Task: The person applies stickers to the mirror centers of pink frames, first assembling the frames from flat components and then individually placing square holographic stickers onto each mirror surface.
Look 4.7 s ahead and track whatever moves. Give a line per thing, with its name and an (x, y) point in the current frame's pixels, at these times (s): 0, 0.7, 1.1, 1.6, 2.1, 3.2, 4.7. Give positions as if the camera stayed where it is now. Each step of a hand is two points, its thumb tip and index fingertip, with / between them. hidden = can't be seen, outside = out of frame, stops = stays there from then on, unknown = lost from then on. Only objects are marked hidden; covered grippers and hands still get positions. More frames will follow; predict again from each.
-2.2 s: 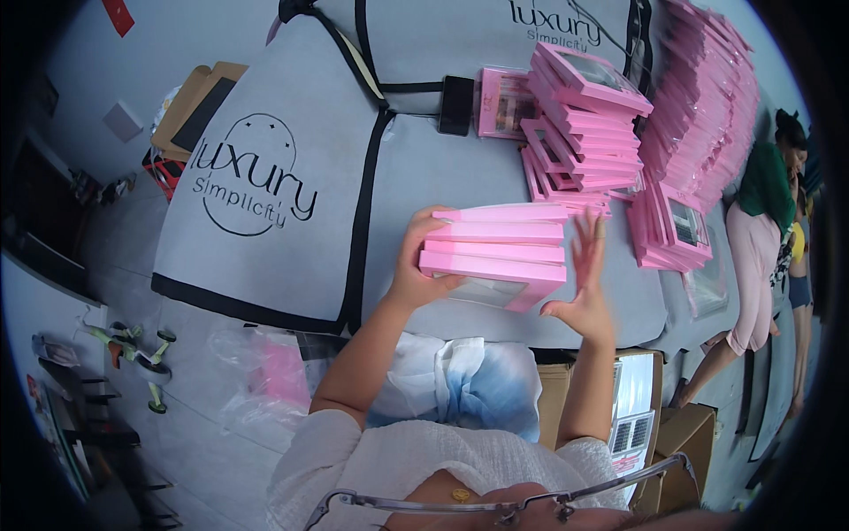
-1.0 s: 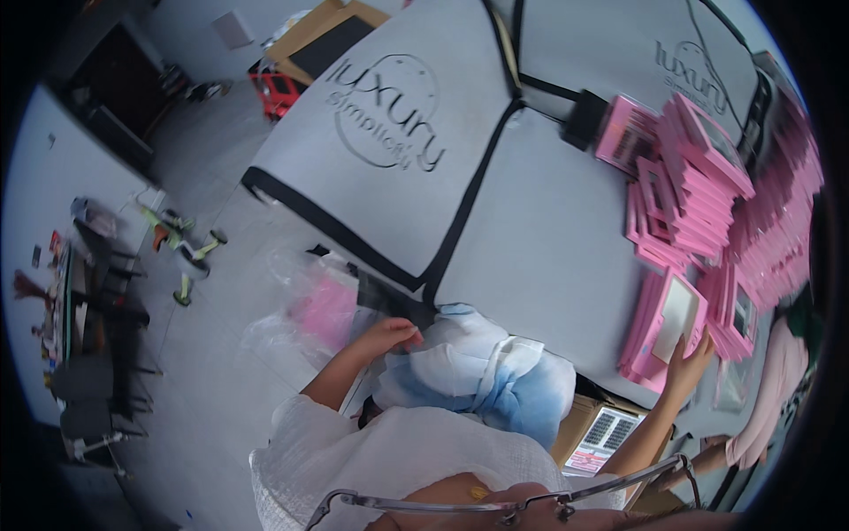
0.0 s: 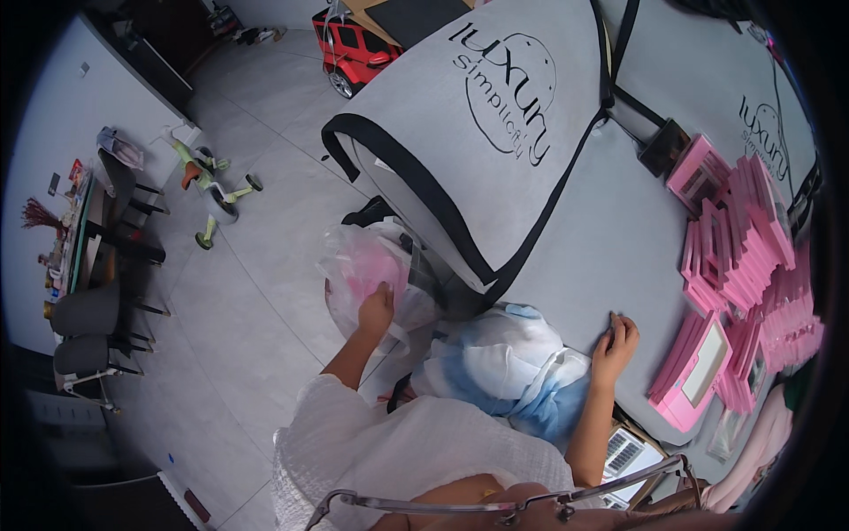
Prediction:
stack of flat pink box blanks: (371, 275) (374, 276) (362, 275) (369, 279) (372, 293) (327, 380) (213, 314)
clear plastic bag: (365, 281) (368, 278) (359, 280) (367, 281) (372, 290) (329, 389) (344, 268)
left hand: (391, 291)/(387, 285) (354, 279)/(340, 268) (350, 285)/(342, 277) (376, 269)/(371, 255) (383, 272)/(378, 256) (338, 386)/(324, 351) (193, 343)/(200, 307)
right hand: (613, 335)/(615, 316) (611, 335)/(614, 315) (603, 336)/(609, 316) (603, 337)/(610, 318) (606, 337)/(612, 320) (400, 371)/(385, 345) (370, 242)/(363, 241)

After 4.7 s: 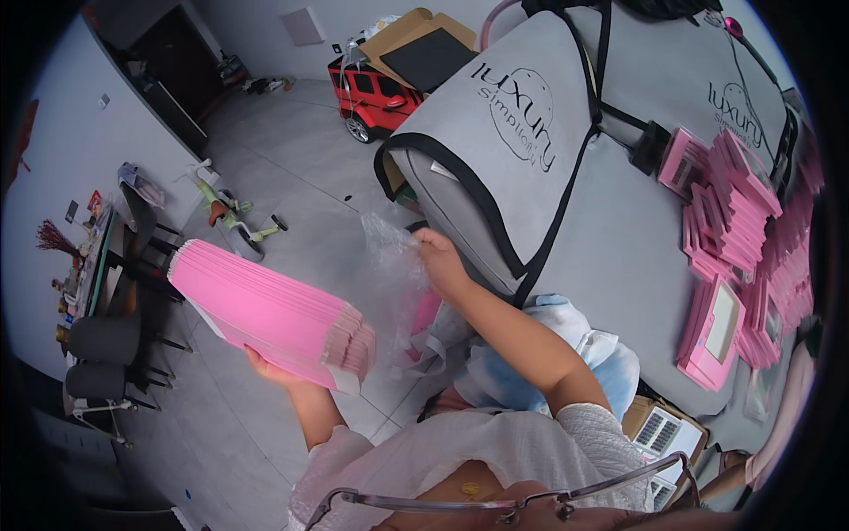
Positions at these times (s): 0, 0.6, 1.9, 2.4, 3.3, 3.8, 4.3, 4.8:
stack of flat pink box blanks: (269, 315) (374, 264) (620, 274) (614, 272) (597, 283) (604, 282) (627, 278) (629, 276)
clear plastic bag: (394, 272) hidden (408, 289) stops
thin rubber band: hidden hidden hidden (651, 308) (665, 300) (704, 260) (659, 299) (581, 326)
left hand: (245, 346)/(254, 312) (327, 320)/(325, 281) (616, 265)/(602, 233) (603, 261)/(594, 239) (580, 261)/(588, 261) (593, 263)/(597, 251) (604, 263)/(600, 233) (574, 325)/(567, 340)
right hand: (414, 251)/(409, 249) (491, 307)/(479, 309) (645, 302)/(638, 304) (660, 305)/(656, 315) (685, 299)/(677, 310) (712, 253)/(699, 260) (668, 295)/(653, 304) (589, 314)/(583, 315)

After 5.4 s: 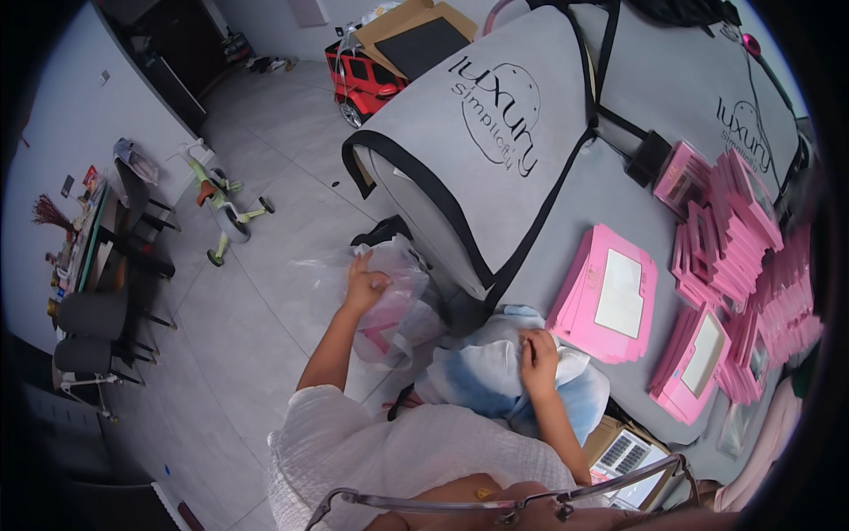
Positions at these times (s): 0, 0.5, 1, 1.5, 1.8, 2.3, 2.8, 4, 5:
clear plastic bag: (371, 289) (370, 308) (374, 307) (371, 295) (368, 300) (389, 319) (416, 347) (397, 340) (397, 340)
left hand: (383, 284)/(384, 280) (365, 342)/(362, 342) (395, 338)/(392, 337) (382, 304)/(379, 299) (366, 343)/(365, 330) (421, 339)/(422, 334) (419, 339)/(412, 330) (366, 335)/(364, 327) (363, 323)/(359, 316)

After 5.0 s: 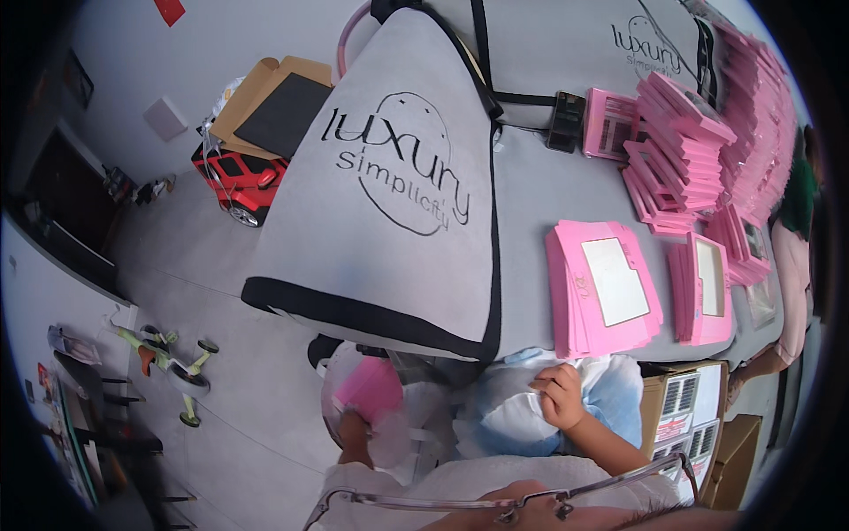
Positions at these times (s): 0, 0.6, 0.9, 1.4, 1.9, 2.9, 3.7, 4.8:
holographic sticker strip: hidden (310, 415) (358, 445) (648, 328) (636, 345) (631, 360) (640, 352) (620, 399)
left hand: (363, 420)/(355, 415) (291, 431)/(286, 424) (331, 470)/(320, 478) (624, 321)/(633, 314) (609, 289)/(610, 287) (510, 405)/(509, 403) (506, 377)/(506, 370) (613, 363)/(617, 361)
right hand: (545, 393)/(535, 387) (540, 392)/(532, 386) (540, 398)/(532, 388) (649, 388)/(649, 335) (652, 372)/(650, 325) (700, 323)/(693, 330) (650, 362)/(646, 369) (652, 374)/(661, 342)

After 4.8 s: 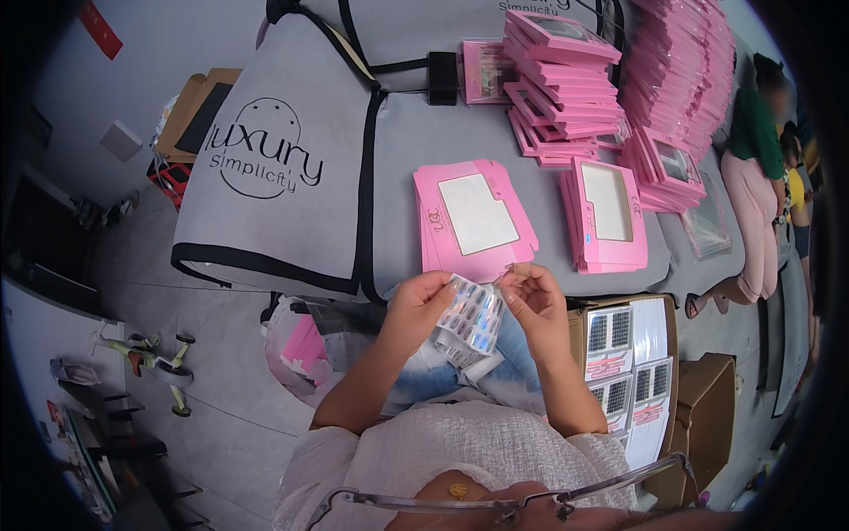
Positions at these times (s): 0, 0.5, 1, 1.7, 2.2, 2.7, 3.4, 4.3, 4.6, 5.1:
stack of flat pink box blanks: (474, 219) (474, 219) (474, 219) (474, 219) (474, 219) (474, 219) (474, 219) (467, 258) (477, 280) (471, 290)
holographic sticker strip: (470, 323) (481, 325) (428, 298) (391, 346) (396, 351) (394, 350) (433, 299) (437, 314) (434, 328) (441, 319)
left hand: (455, 287)/(464, 285) (460, 288)/(456, 261) (356, 255)/(340, 224) (193, 336)/(184, 327) (201, 356)/(195, 351) (210, 372)/(206, 367) (440, 269)/(442, 254) (443, 291)/(449, 283) (434, 313)/(435, 309) (434, 312)/(432, 307)
right hand: (502, 297)/(511, 264) (495, 307)/(506, 265) (494, 356)/(486, 280) (551, 332)/(529, 272) (548, 328)/(528, 273) (542, 322)/(535, 254) (529, 263)/(532, 235) (502, 275)/(516, 241) (516, 307)/(532, 274) (489, 339)/(501, 295)

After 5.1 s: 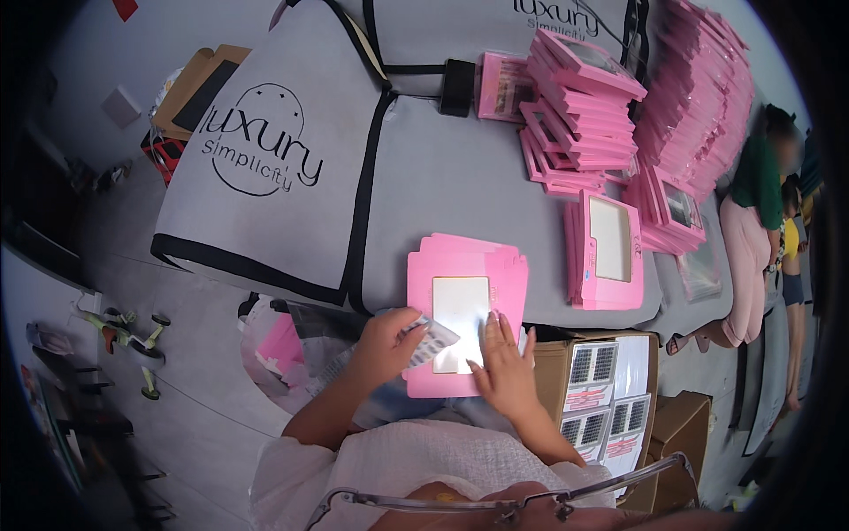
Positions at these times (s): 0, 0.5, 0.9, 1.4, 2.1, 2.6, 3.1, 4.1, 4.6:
holographic sticker strip: (430, 342) (472, 346) (481, 340) (484, 337) (486, 341) (477, 345) (472, 352) (472, 352) hidden
small holographic sticker: hidden hidden hidden hidden hidden (496, 323) (502, 278) stops
left hand: (424, 334)/(421, 329) (485, 322)/(489, 310) (486, 318)/(490, 311) (485, 322)/(491, 312) (489, 325)/(485, 319) (485, 327)/(479, 323) (483, 337)/(474, 334) (483, 339)/(472, 336) unknown
right hand: (475, 366)/(493, 323) (488, 337)/(517, 296) (499, 327)/(527, 289) (500, 322)/(528, 285) (502, 325)/(534, 284) (503, 327)/(520, 283) (505, 274)/(519, 249) stops

